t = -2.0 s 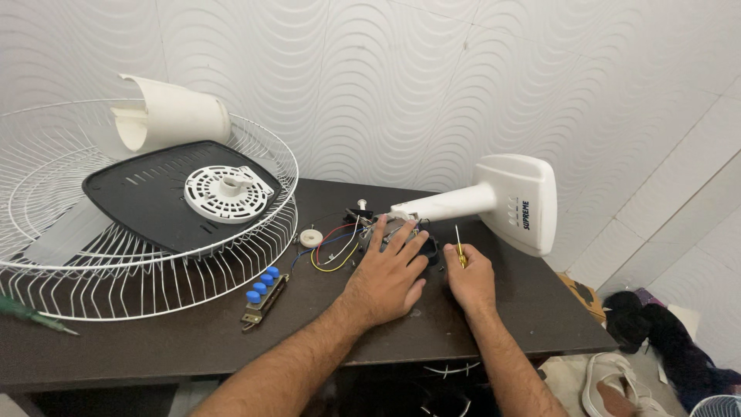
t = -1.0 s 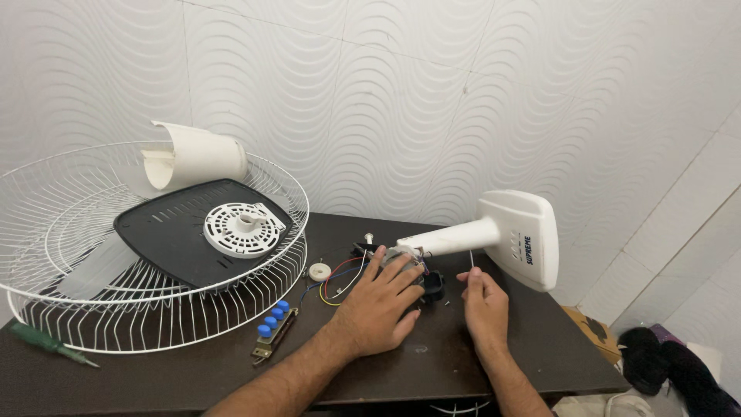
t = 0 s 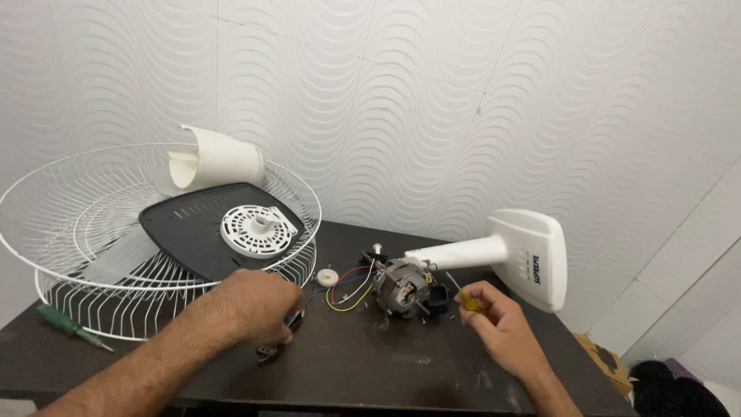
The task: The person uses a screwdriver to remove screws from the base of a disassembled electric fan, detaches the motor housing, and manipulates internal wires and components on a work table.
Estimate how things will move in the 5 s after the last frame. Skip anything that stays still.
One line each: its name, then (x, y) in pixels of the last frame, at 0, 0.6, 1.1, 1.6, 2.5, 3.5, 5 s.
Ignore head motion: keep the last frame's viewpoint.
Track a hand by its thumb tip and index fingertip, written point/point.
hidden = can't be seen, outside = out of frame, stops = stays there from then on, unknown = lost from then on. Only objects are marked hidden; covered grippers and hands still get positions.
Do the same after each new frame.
yellow-handled screwdriver: (465, 298) (438, 313) (480, 276) (480, 293) (485, 287) (458, 314) (428, 315)
switch assembly with blue buttons: (284, 329) (309, 316) (356, 280) (354, 268) (352, 250) stops
gray metal fan motor: (401, 287) (401, 287) (401, 287) (401, 287) (418, 281) (412, 292) (407, 284)
left hand: (281, 340)/(283, 317) (295, 317)/(308, 295) (333, 288)/(354, 279) (367, 242)/(370, 237) (428, 310)/(426, 262) (406, 274)/(405, 253) (412, 313)/(406, 255)
right hand: (463, 310)/(458, 301) (430, 318)/(427, 318) (473, 281)/(467, 279) (477, 293)/(473, 290) (475, 294)/(468, 279) (452, 317)/(446, 305) (433, 318)/(426, 308)

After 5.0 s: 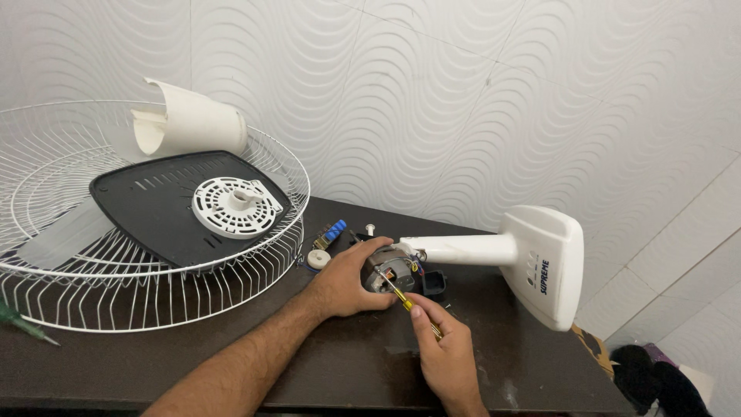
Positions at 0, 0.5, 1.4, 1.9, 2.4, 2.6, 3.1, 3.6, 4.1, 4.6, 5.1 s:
yellow-handled screwdriver: (409, 305) (400, 297) (400, 286) (397, 283) (403, 286) (407, 290) (408, 291) (405, 290) stops
right hand: (414, 308)/(407, 297) (409, 295)/(404, 323) (396, 289)/(412, 306) (398, 290)/(415, 307) (396, 291)/(415, 300) (399, 290)/(417, 303) (397, 290)/(417, 308) (399, 295)/(417, 298) (404, 288)/(421, 311) (403, 288)/(418, 303) (404, 279)/(406, 318)

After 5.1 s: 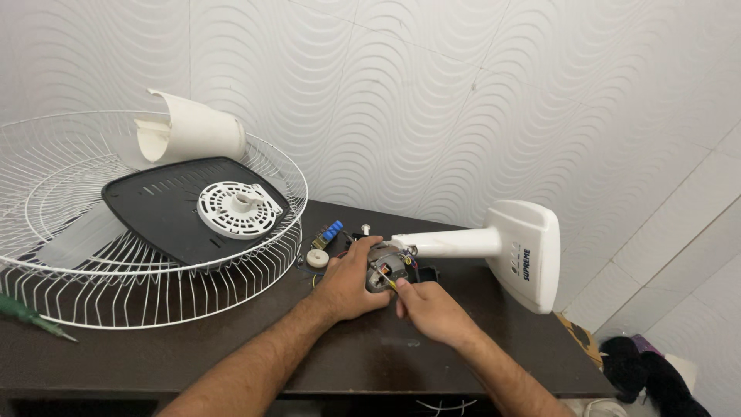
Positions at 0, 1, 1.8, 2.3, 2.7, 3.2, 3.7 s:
right hand: (398, 279)/(401, 317) (405, 284)/(409, 316) (402, 284)/(402, 314) (398, 288)/(417, 304) (400, 281)/(402, 314) (402, 282)/(413, 314) (394, 291)/(408, 294)

